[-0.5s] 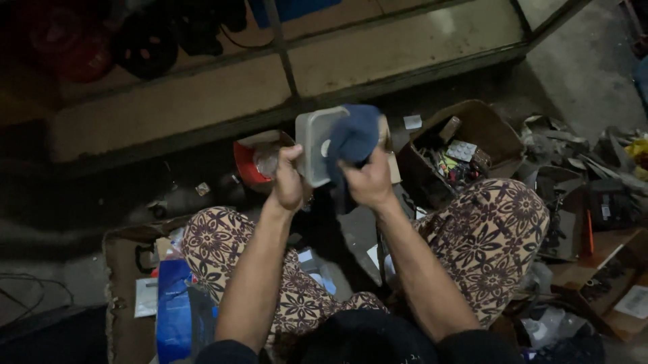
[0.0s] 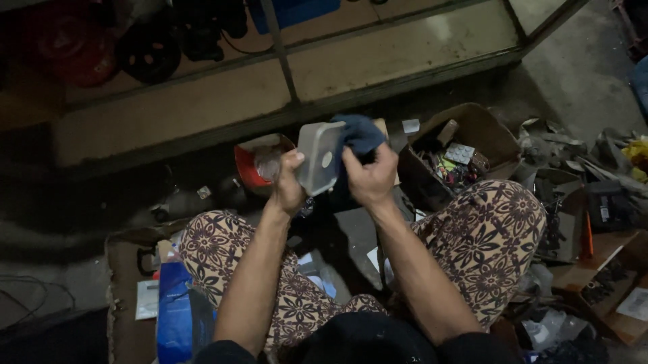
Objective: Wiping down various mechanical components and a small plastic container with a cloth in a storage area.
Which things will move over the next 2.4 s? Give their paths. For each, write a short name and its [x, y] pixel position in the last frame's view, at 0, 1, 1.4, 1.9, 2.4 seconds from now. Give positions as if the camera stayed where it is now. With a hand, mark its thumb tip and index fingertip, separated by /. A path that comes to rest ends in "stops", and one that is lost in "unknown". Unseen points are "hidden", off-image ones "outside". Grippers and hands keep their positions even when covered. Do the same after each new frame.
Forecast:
small translucent plastic container: [321, 157] [321, 165] [307, 149] [303, 144] [319, 154]
blue cloth: [359, 135] [347, 127] [333, 130] [342, 147] [356, 139]
left hand: [296, 154]/[322, 147] [308, 154]/[325, 161] [295, 146]/[316, 146] [279, 143]/[307, 134] [311, 141]/[318, 131]
right hand: [346, 145]/[347, 128] [337, 142]/[338, 129] [320, 166]/[324, 134] [330, 169]/[332, 150] [341, 149]/[344, 135]

